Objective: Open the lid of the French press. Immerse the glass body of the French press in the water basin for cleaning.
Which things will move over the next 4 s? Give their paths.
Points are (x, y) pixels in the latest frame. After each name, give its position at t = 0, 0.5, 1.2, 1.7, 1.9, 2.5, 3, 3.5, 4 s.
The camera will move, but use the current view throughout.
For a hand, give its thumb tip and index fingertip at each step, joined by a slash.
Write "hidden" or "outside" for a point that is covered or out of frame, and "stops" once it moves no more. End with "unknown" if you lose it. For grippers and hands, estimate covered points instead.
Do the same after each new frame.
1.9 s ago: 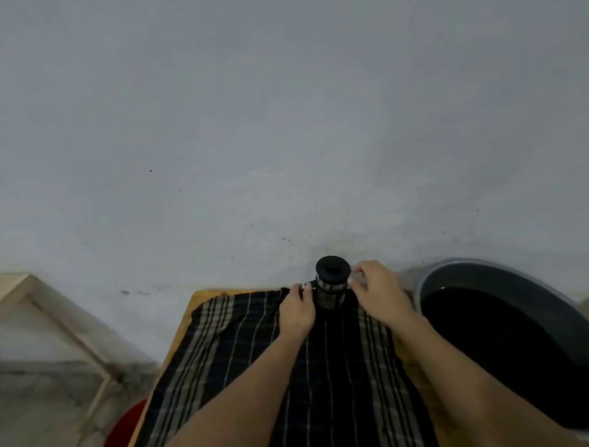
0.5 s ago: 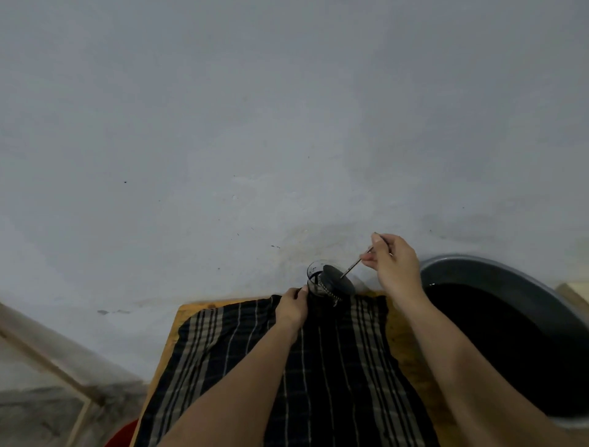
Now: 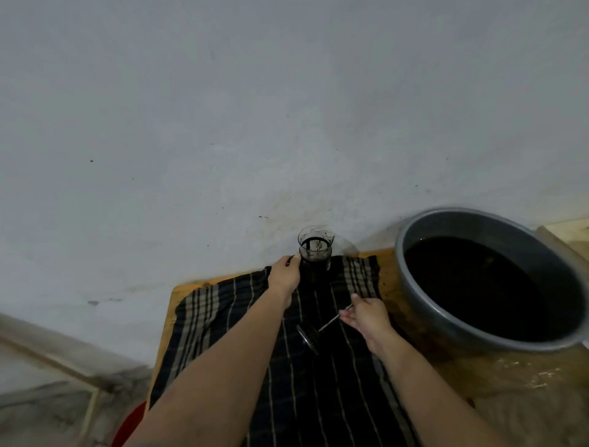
glass French press body with black frame: (316, 255) (316, 255) (329, 250) (413, 264) (444, 276) (478, 270) (460, 287) (453, 283) (451, 273)
French press plunger with black lid: (321, 330) (319, 324) (307, 314) stops
left hand: (297, 252)/(299, 260) (297, 252)/(297, 257) (306, 239)/(309, 242) (379, 248)/(386, 259) (416, 257)/(419, 271) (463, 250)/(425, 257) (464, 270)/(441, 285) (458, 262)/(432, 278) (454, 250)/(425, 269)
right hand: (352, 297)/(345, 304) (347, 295)/(352, 305) (320, 263)/(332, 241) (422, 264)/(429, 250) (513, 266)/(517, 250) (509, 260)/(505, 282) (474, 273)/(480, 288) (466, 279)/(468, 282) (461, 259)/(459, 270)

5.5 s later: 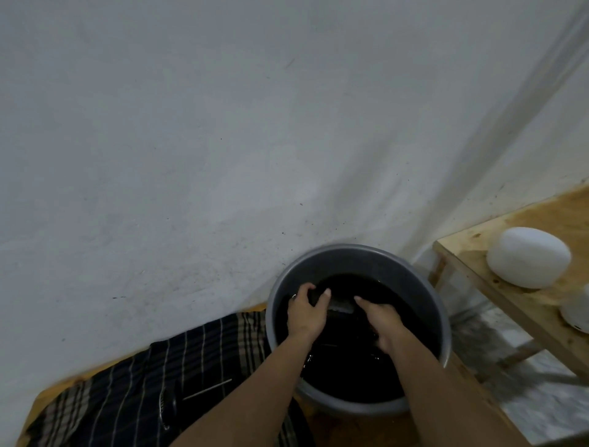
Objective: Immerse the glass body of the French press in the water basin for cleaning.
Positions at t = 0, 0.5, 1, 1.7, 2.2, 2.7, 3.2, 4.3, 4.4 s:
glass French press body with black frame: (341, 309) (329, 319) (337, 324) (342, 318) (344, 319) (348, 331) (333, 326) (332, 325) (336, 322)
left hand: (328, 288)/(317, 287) (308, 299)/(309, 315) (320, 302)/(319, 324) (330, 307)/(338, 332) (318, 295)/(315, 306) (346, 311)/(326, 321) (314, 302)/(316, 320) (316, 307)/(319, 326) (336, 306)/(332, 329)
right hand: (349, 298)/(352, 308) (340, 309)/(345, 315) (346, 304)/(351, 316) (366, 303)/(361, 315) (363, 304)/(364, 318) (356, 303)/(358, 318) (339, 315)/(346, 311) (339, 310)/(345, 309) (345, 303)/(354, 317)

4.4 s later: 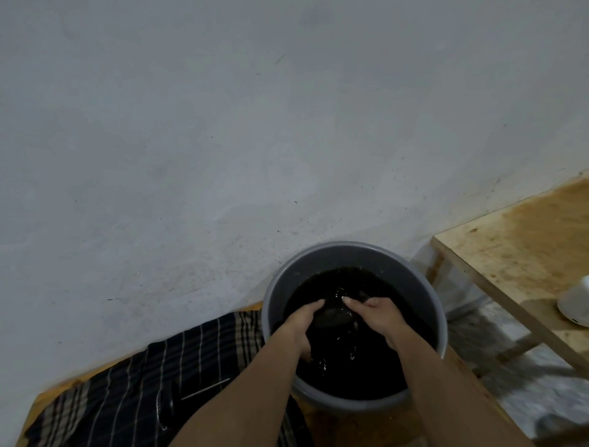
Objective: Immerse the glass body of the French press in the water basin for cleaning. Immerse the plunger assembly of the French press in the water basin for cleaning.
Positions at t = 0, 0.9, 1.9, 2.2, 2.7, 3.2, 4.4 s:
glass French press body with black frame: (333, 320) (335, 257) (328, 266) (318, 260) (315, 265) (309, 290) (204, 332)
left hand: (332, 304)/(329, 326) (345, 259)/(313, 219) (337, 263)/(303, 225) (325, 249)/(291, 224) (319, 239)/(294, 245) (304, 267)/(294, 280) (189, 343)/(202, 343)
right hand: (342, 300)/(350, 314) (354, 265)/(345, 271) (351, 269)/(339, 280) (338, 264)/(333, 267) (341, 257)/(339, 259) (332, 272)/(329, 283) (189, 346)/(192, 326)

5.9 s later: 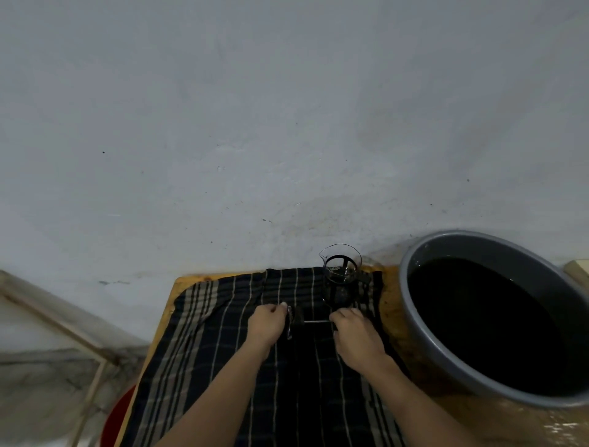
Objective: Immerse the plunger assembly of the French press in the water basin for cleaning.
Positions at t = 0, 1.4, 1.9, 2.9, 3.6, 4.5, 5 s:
French press plunger with black lid: (308, 322) (461, 324) (450, 312) (454, 311) (455, 312) stops
left hand: (283, 301)/(287, 320) (454, 298)/(433, 303) (485, 311)/(448, 314) (451, 300)/(440, 302) (439, 299)/(433, 300) (436, 300)/(429, 303) (441, 301)/(436, 303)
right hand: (339, 326)/(329, 310) (487, 332)/(495, 339) (474, 324)/(468, 336) (477, 320)/(483, 326) (477, 324)/(483, 330) (469, 324)/(470, 338) (471, 326)/(476, 339)

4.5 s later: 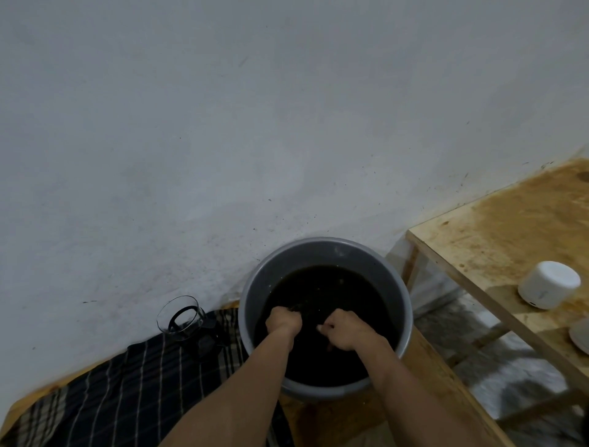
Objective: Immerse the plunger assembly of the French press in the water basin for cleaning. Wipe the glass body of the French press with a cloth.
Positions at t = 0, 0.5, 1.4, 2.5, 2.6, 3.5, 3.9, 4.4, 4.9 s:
French press plunger with black lid: (311, 323) (313, 322) (315, 323) (313, 274) (309, 283) (307, 290) (301, 312) (294, 300) (176, 430)
left hand: (294, 313)/(294, 317) (296, 314)/(298, 316) (321, 312)/(318, 330) (312, 274)/(312, 275) (308, 284)/(309, 283) (307, 294)/(312, 292) (299, 319)/(300, 315) (289, 289)/(282, 290) (175, 424)/(171, 425)
right hand: (316, 329)/(322, 341) (319, 329)/(323, 341) (322, 335)/(321, 339) (333, 278)/(322, 277) (335, 284)/(322, 282) (330, 290)/(314, 284) (318, 321)/(310, 313) (306, 321)/(301, 308) outside/(188, 443)

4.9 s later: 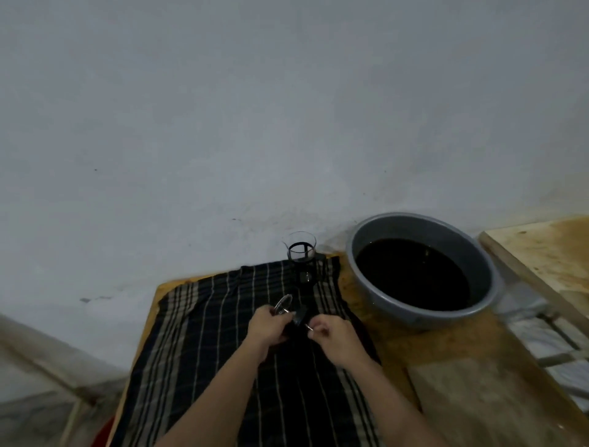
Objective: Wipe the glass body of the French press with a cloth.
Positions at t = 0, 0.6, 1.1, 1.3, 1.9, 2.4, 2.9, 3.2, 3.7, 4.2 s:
glass French press body with black frame: (303, 259) (303, 259) (302, 258) (307, 259) (359, 316) (392, 363) (383, 372) (388, 357) (403, 327) (402, 353)
French press plunger with black lid: (298, 317) (287, 345) stops
beige cloth: (488, 404) (488, 404) (488, 404) (488, 404) (488, 404) (488, 404) (501, 417) (529, 420) outside (467, 391)
left hand: (294, 316)/(287, 318) (274, 343)/(268, 343) (300, 269)/(285, 252) (307, 267)/(308, 254) (369, 322)/(367, 341) (397, 373)/(400, 380) (383, 376)/(385, 382) (378, 345)/(380, 352) (399, 291)/(394, 297) (461, 311)/(429, 313)
right hand: (311, 334)/(306, 328) (304, 356)/(299, 350) (319, 272)/(319, 253) (317, 272)/(315, 271) (358, 348)/(352, 335) (438, 402)/(427, 388) (473, 424)/(475, 425) (527, 362)/(516, 376) (565, 293)/(566, 292) outside/(412, 369)

